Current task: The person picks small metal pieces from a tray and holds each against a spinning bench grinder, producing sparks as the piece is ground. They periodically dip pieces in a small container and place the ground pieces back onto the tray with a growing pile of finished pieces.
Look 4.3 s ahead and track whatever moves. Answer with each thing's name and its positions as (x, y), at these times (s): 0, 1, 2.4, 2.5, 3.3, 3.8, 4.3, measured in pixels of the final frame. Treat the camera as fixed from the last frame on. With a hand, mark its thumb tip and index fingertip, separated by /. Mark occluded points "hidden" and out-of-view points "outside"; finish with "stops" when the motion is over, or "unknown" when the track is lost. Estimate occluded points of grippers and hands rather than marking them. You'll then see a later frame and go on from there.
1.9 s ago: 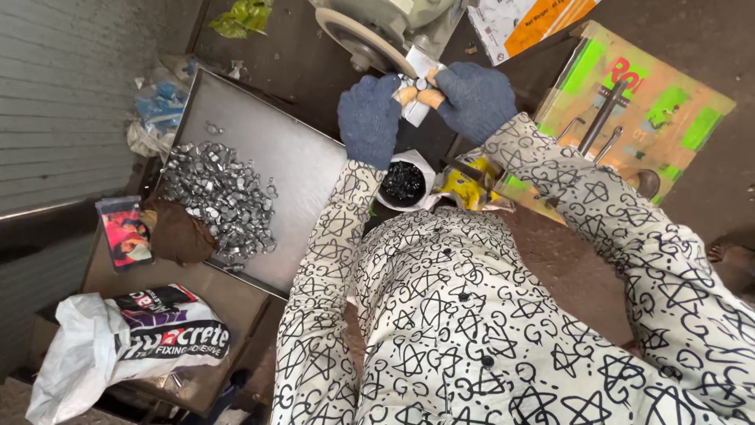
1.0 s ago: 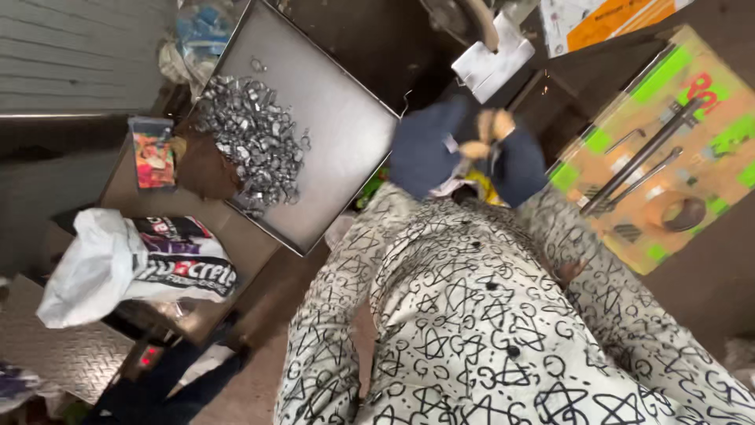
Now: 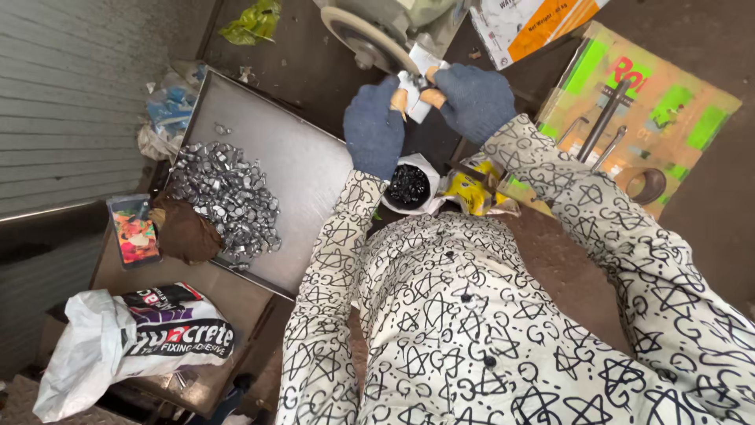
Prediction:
small metal ring piece: hidden hidden hidden (329, 159) (403, 118) (417, 87) (416, 88)
left hand: (401, 95)/(395, 77) (404, 96)/(398, 84) (310, 167)/(304, 153) (314, 156)/(314, 145) (403, 141)/(389, 115) (403, 100)/(398, 78) (405, 100)/(402, 83)
right hand: (422, 104)/(431, 85) (424, 105)/(433, 84) (385, 189)/(387, 179) (379, 180)/(383, 169) (411, 142)/(416, 126) (425, 103)/(429, 78) (421, 110)/(424, 88)

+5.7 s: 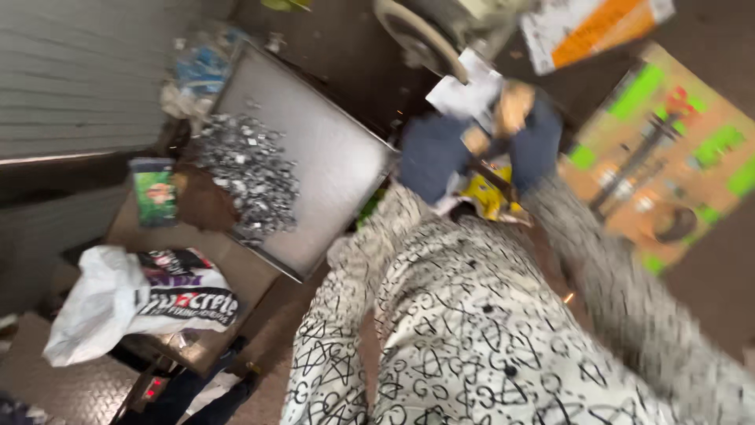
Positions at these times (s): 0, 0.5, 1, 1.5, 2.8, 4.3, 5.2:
small metal ring piece: (252, 106) (345, 103) (464, 99) (468, 87) hidden hidden hidden
small metal ring piece: hidden hidden (310, 125) (310, 125) (450, 123) hidden hidden
small metal ring piece: hidden hidden (281, 131) (281, 131) (281, 131) (289, 131) (470, 88)
left hand: (460, 135)/(464, 105) (299, 104)/(285, 84) (444, 115)/(441, 81) (443, 102)/(444, 74) (439, 129)/(439, 102) (307, 126)/(287, 115) (446, 96)/(441, 77)
right hand: (500, 109)/(498, 104) (449, 205)/(444, 202) (457, 121)/(478, 106) (474, 102)/(478, 81) (448, 141)/(459, 124) (435, 186)/(429, 181) (470, 103)/(483, 85)

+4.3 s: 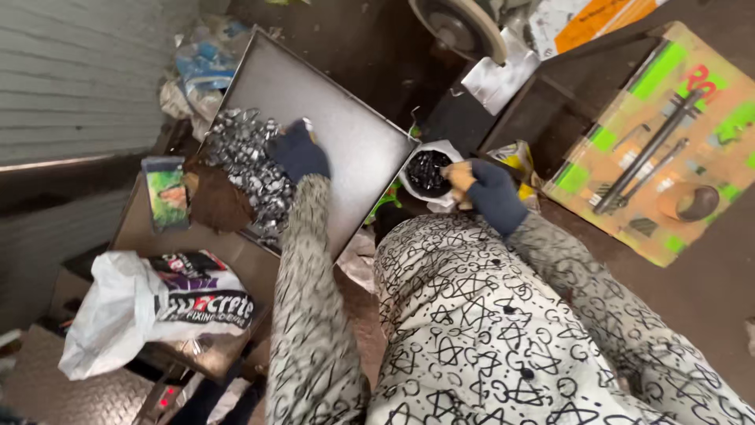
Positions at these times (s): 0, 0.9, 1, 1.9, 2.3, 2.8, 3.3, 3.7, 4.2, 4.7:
small metal ring piece: (306, 124) (501, 69) (500, 70) hidden hidden hidden hidden hidden hidden hidden
left hand: (321, 119)/(300, 108) (468, 81)/(463, 62) (466, 88)/(465, 58) (279, 103)/(259, 84) (443, 154)/(431, 94) (471, 93)/(470, 61) (462, 87)/(465, 61) (478, 102)/(477, 69) (349, 126)/(335, 110) (470, 85)/(467, 60)
right hand: (457, 174)/(450, 170) (496, 87)/(509, 68) (502, 86)/(506, 65) (477, 169)/(466, 171) (456, 177)/(443, 142) (494, 95)/(507, 66) (496, 89)/(505, 64) (522, 88)/(521, 71) (446, 179)/(443, 168) (494, 87)/(508, 72)

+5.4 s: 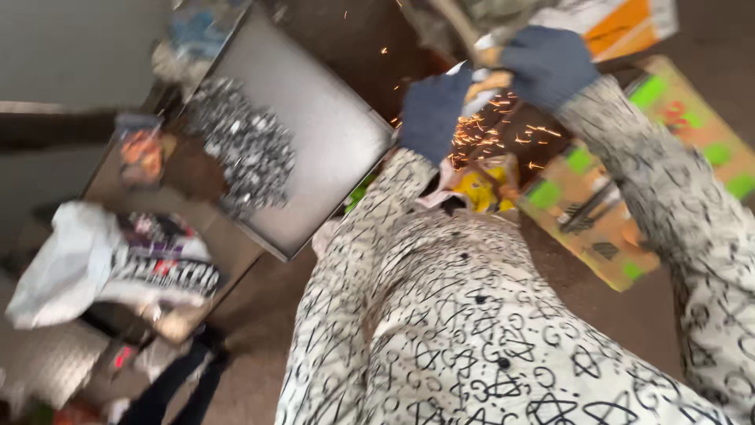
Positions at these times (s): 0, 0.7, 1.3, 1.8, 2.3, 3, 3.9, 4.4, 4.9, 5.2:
small metal ring piece: hidden hidden hidden hidden hidden (444, 128) (477, 82) hidden hidden hidden
left hand: (464, 99)/(470, 75) (312, 121)/(309, 103) (450, 86)/(452, 59) (451, 86)/(450, 66) (469, 123)/(469, 98) (428, 119)/(431, 95) (453, 98)/(455, 70) (463, 130)/(457, 103) (360, 120)/(355, 102) (448, 110)/(449, 85)
right hand: (494, 83)/(487, 58) (411, 169)/(422, 150) (470, 97)/(486, 71) (478, 96)/(490, 77) (507, 98)/(506, 87) (444, 148)/(450, 119) (497, 100)/(489, 77) (504, 111)/(498, 106) (409, 178)/(413, 165) (453, 123)/(466, 99)

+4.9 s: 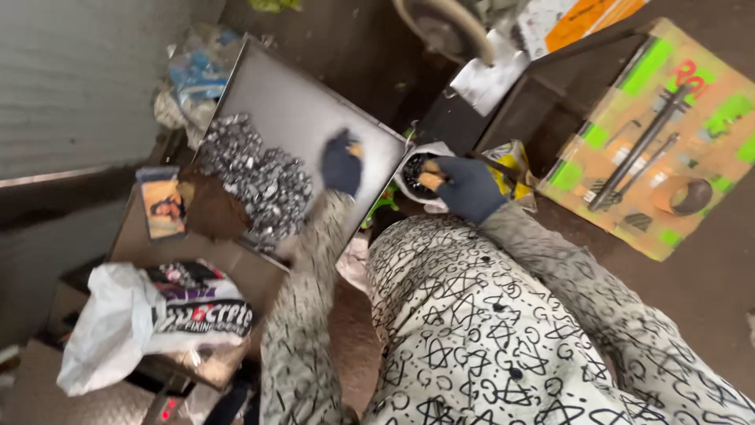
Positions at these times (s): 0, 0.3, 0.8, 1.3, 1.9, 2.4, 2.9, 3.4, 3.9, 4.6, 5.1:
small metal ring piece: hidden (472, 101) (483, 72) (489, 74) hidden hidden hidden hidden hidden hidden hidden
left hand: (370, 134)/(363, 117) (461, 110)/(457, 84) (459, 82)/(452, 70) (475, 98)/(480, 65) (319, 153)/(318, 136) (457, 87)/(460, 60) (459, 89)/(454, 65) (460, 92)/(462, 59) (424, 142)/(418, 114) (461, 100)/(459, 71) (453, 84)/(449, 67)
right hand: (430, 182)/(431, 170) (469, 121)/(479, 96) (484, 90)/(500, 71) (510, 78)/(503, 60) (445, 177)/(437, 173) (485, 93)/(492, 78) (482, 90)/(494, 69) (505, 75)/(493, 58) (497, 140)/(483, 142) (483, 100)/(498, 89) (485, 90)/(495, 67)

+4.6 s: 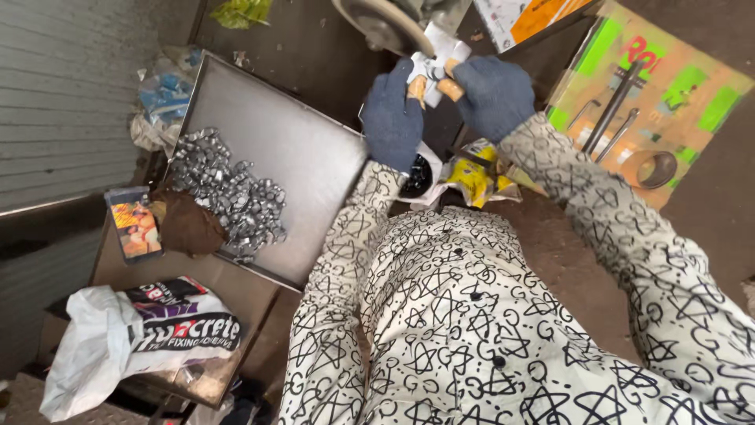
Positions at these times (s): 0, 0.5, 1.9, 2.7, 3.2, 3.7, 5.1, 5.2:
small metal ring piece: hidden hidden (293, 222) (293, 222) (348, 164) (429, 78) hidden hidden
left hand: (417, 94)/(411, 66) (410, 80)/(403, 63) (417, 85)/(411, 61) (429, 87)/(426, 60) (314, 202)/(301, 192) (415, 84)/(409, 61) (326, 169)/(296, 151) (293, 190)/(266, 174)
right hand: (436, 92)/(449, 80) (439, 82)/(446, 60) (432, 92)/(443, 70) (450, 68)/(445, 45) (408, 182)/(403, 179) (434, 91)/(449, 80) (445, 155)/(436, 163) (443, 162)/(433, 168)

